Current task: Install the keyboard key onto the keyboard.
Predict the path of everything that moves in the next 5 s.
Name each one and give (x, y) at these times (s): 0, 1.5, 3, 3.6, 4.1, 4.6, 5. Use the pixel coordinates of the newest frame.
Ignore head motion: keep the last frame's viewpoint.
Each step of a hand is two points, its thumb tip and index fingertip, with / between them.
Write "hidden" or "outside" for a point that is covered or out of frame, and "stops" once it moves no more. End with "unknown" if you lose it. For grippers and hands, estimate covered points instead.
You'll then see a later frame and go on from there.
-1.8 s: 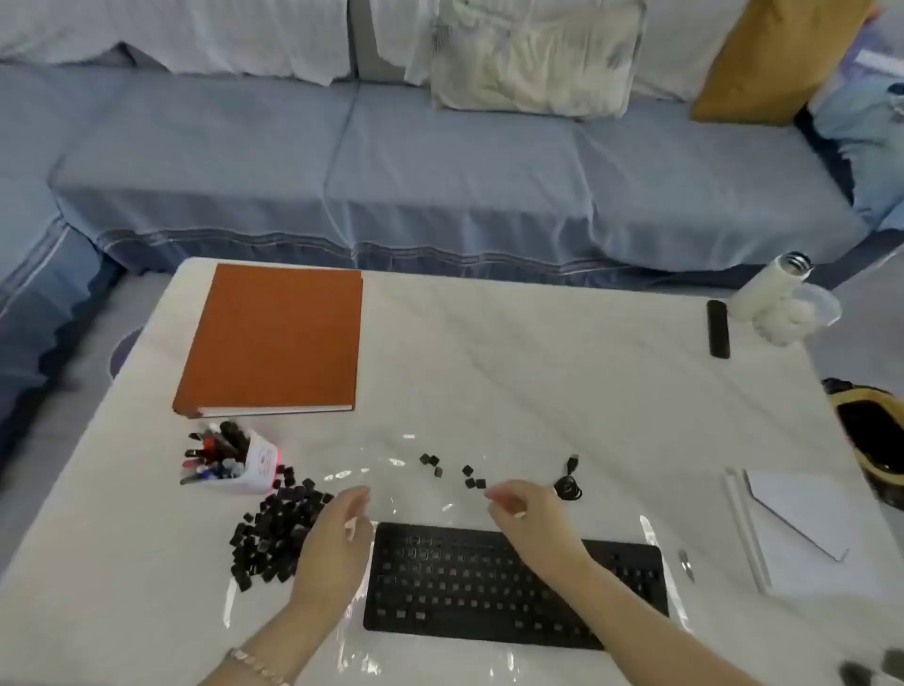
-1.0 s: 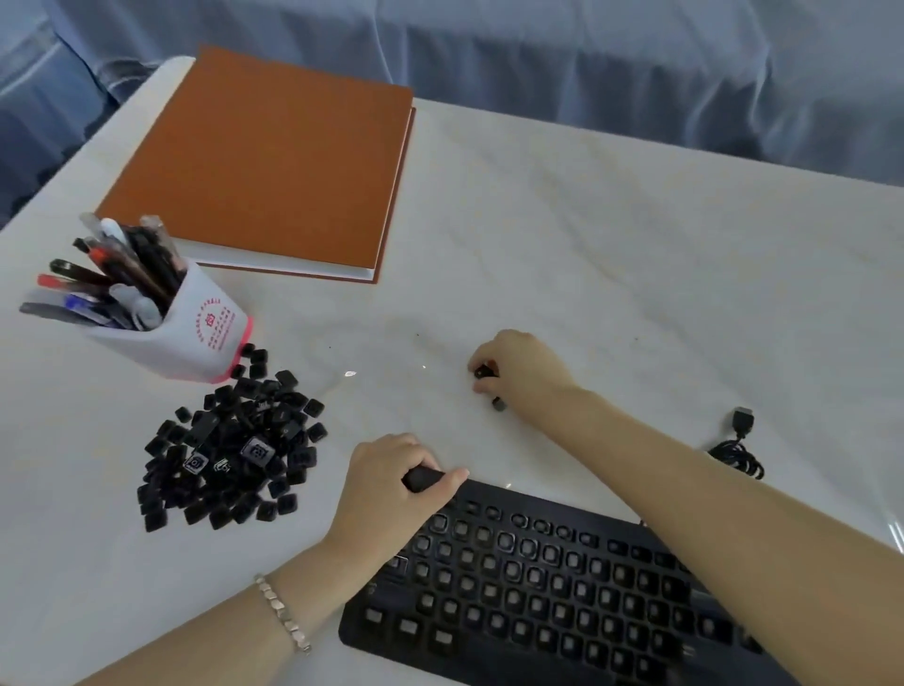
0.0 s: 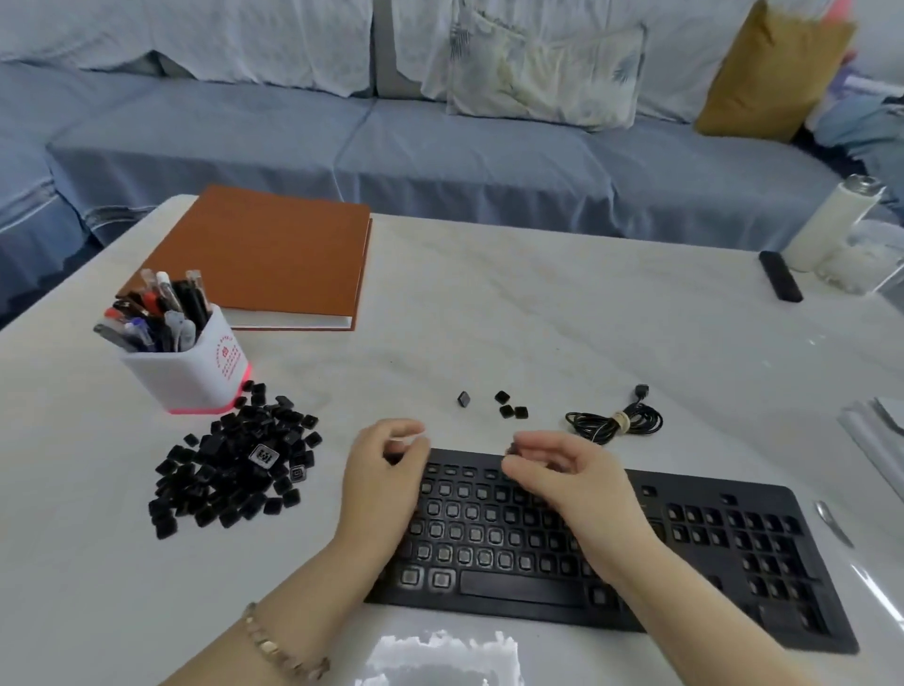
small black keycap: (513, 451) (490, 530) (473, 510) stops
small black keycap: hidden hidden hidden hidden (568, 501) (545, 498) (547, 500)
left hand: (428, 436)/(434, 428) (439, 523)/(402, 460) (440, 525)/(388, 451) stops
right hand: (499, 460)/(508, 437) (480, 545)/(481, 524) (474, 525)/(473, 518) (467, 565)/(462, 512) (558, 508)/(547, 482) (533, 518)/(538, 484) (534, 522)/(541, 485)

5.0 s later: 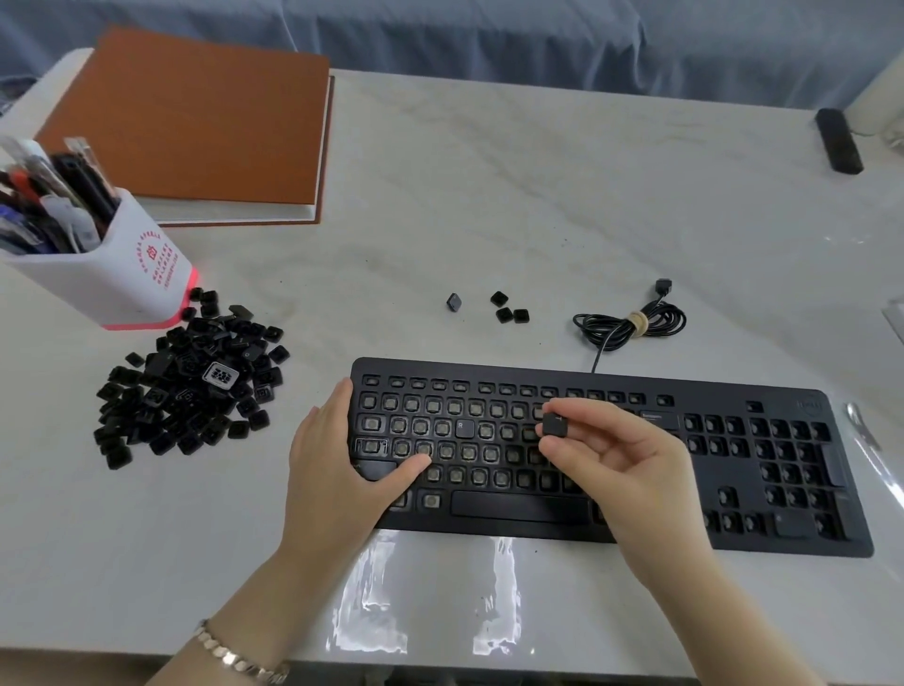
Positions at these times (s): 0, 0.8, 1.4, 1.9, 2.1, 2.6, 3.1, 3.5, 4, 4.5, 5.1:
small black keycap: (554, 424) (508, 423) (486, 429) stops
small black keycap: (453, 301) (453, 301) (453, 301) (453, 301) (453, 301) (453, 301) (456, 306) (471, 293) (538, 389) (515, 419) (525, 424)
small black keycap: (499, 298) (499, 298) (499, 298) (499, 298) (499, 298) (499, 298) (489, 304) (481, 309) hidden hidden (567, 436)
right hand: (537, 447)/(546, 406) (500, 430)/(493, 407) (480, 421)/(470, 400) (495, 435)/(490, 422) (494, 439)/(491, 428) (462, 305)/(469, 263) (456, 303)/(442, 303) (480, 298)/(471, 287) (543, 395)/(533, 370) (526, 434)/(505, 403) (498, 449)/(508, 401)

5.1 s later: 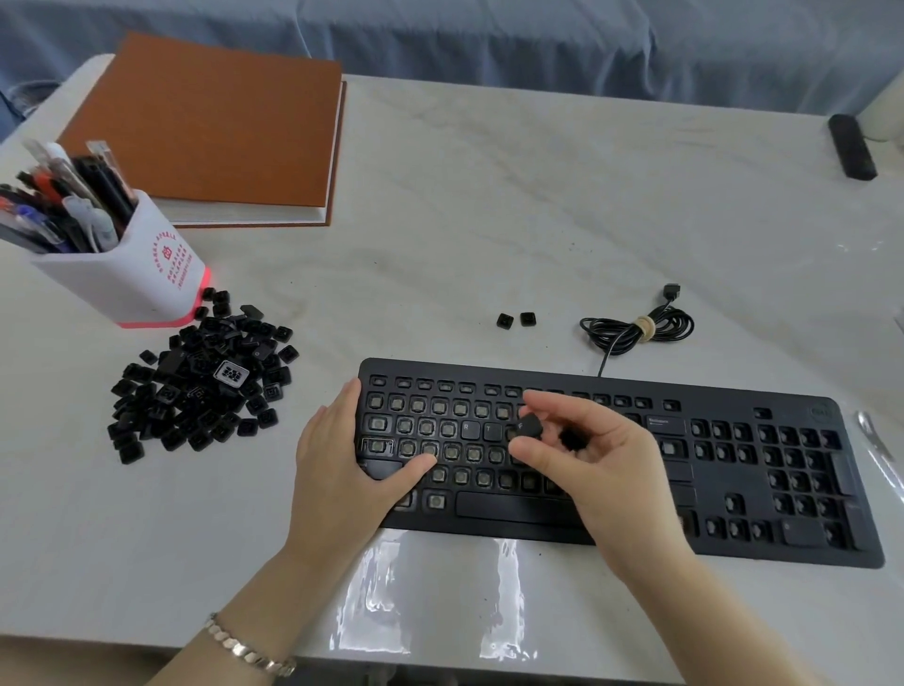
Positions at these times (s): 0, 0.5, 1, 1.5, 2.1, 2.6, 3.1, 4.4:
small black keycap: (530, 426) (533, 445) (510, 446) (479, 454) stops
small black keycap: (572, 438) (567, 450) (563, 459) hidden hidden hidden (547, 434) (498, 454)
left hand: (433, 454)/(369, 374) (428, 453)/(370, 371) (437, 453)/(379, 373) (433, 454)/(381, 375) (432, 452)/(377, 372) (437, 455)/(390, 379) (435, 450)/(367, 371) (434, 455)/(387, 380)
right hand: (503, 451)/(513, 402) (520, 452)/(522, 439) (501, 451)/(502, 421) (473, 454)/(467, 430) (475, 462)/(468, 444) (524, 445)/(484, 416) (520, 448)/(532, 414) (484, 458)/(480, 437)

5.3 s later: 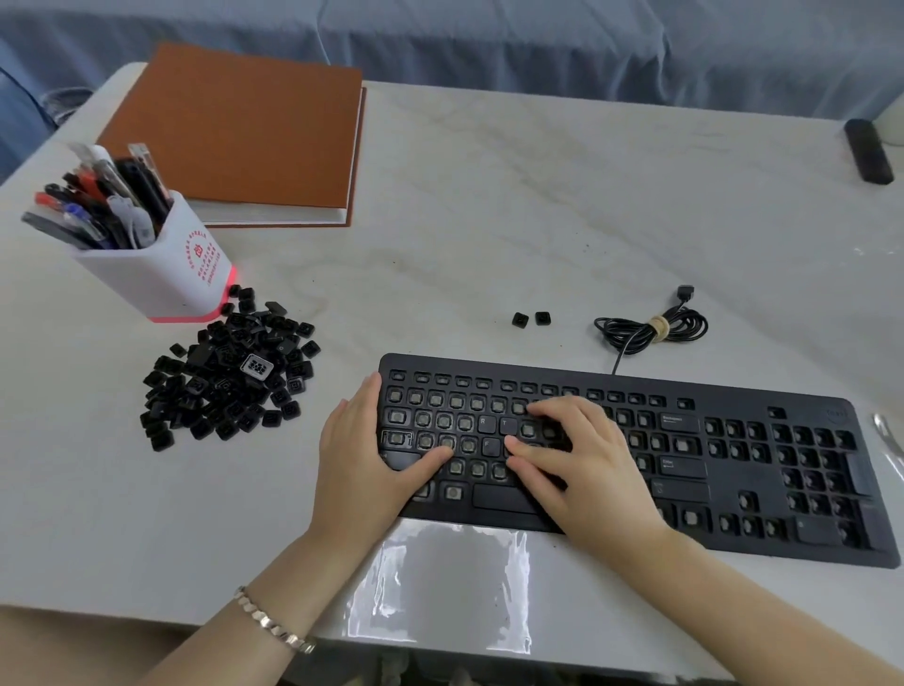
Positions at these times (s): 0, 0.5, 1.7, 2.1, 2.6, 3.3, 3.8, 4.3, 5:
black wired keyboard: (619, 457) (619, 457) (620, 456) (589, 437) (587, 429) stops
small black keycap: (513, 448) (495, 417) stops
small black keycap: (520, 320) (517, 322) (656, 403) (639, 409) (600, 425) (557, 431) stops
small black keycap: (542, 318) (531, 319) hidden (700, 443) (645, 448) hidden hidden hidden hidden
left hand: (456, 443)/(382, 367) (447, 443)/(387, 365) (531, 534)/(577, 376) (507, 525)/(537, 368) (504, 506)/(525, 357) (485, 424)/(463, 367) stops
right hand: (511, 452)/(507, 449) (516, 325)/(505, 308) (633, 410)/(634, 383) (620, 417)/(624, 395) (583, 423)/(582, 409) (556, 441)/(542, 406) (548, 436)/(534, 403) (557, 437)/(551, 410) (548, 435)/(535, 414)

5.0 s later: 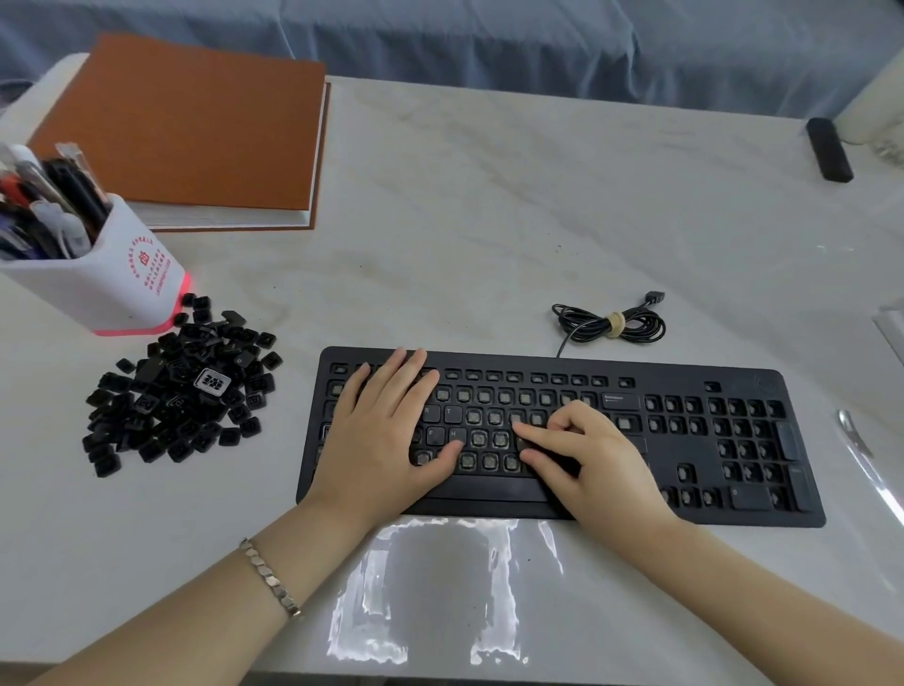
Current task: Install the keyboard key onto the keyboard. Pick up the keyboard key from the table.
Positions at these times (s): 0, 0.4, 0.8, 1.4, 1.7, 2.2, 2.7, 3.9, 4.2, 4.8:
small black keycap: hidden hidden hidden hidden hidden (562, 431) (562, 439) (544, 441) stops
left hand: (455, 435)/(432, 376) (454, 433)/(430, 376) (454, 433)/(430, 376) (454, 436)/(432, 378) (454, 435)/(432, 378) (455, 435)/(431, 378) (455, 435)/(431, 378) (455, 435)/(430, 378) (453, 435)/(431, 375) (322, 405)/(328, 373)
right hand: (520, 445)/(508, 422) (520, 442)/(510, 422) (519, 444)/(512, 425) (512, 445)/(506, 417) (586, 436)/(548, 409) (533, 450)/(546, 414) (544, 450)/(546, 429) (539, 445)/(535, 432) (551, 447)/(541, 425) (428, 404)/(414, 393)

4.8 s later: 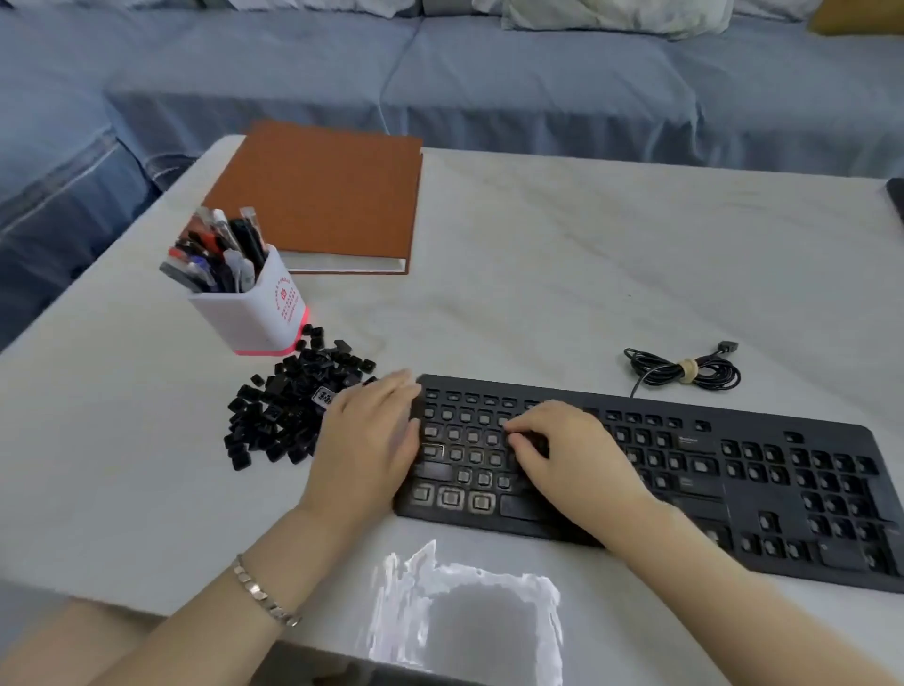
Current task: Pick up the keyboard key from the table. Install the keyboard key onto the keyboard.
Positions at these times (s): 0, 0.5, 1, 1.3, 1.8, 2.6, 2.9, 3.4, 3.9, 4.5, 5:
wide black keycap: (323, 397) (324, 398) (347, 378) (398, 379) (485, 396) (536, 433) (537, 461) (420, 485) stops
small black keycap: hidden hidden hidden (319, 403) (419, 412) (372, 464) (357, 481) (347, 501) hidden hidden hidden
left hand: (417, 421)/(419, 395) (295, 407)/(289, 383) (271, 378)/(279, 372) (336, 376)/(350, 364) (466, 397)/(476, 390) (443, 435)/(456, 414) (374, 464)/(400, 450) (384, 478)/(393, 476) (401, 478)/(400, 487) (397, 481)/(396, 493) (397, 481)/(396, 494)
right hand: (509, 427)/(494, 417) (313, 403)/(311, 372) (340, 383)/(332, 375) (392, 381)/(379, 369) (484, 397)/(468, 384) (545, 434)/(530, 414) (521, 473)/(525, 438) (414, 491)/(416, 466) (398, 499)/(403, 473) (422, 478)/(427, 468) (422, 483)/(424, 472)

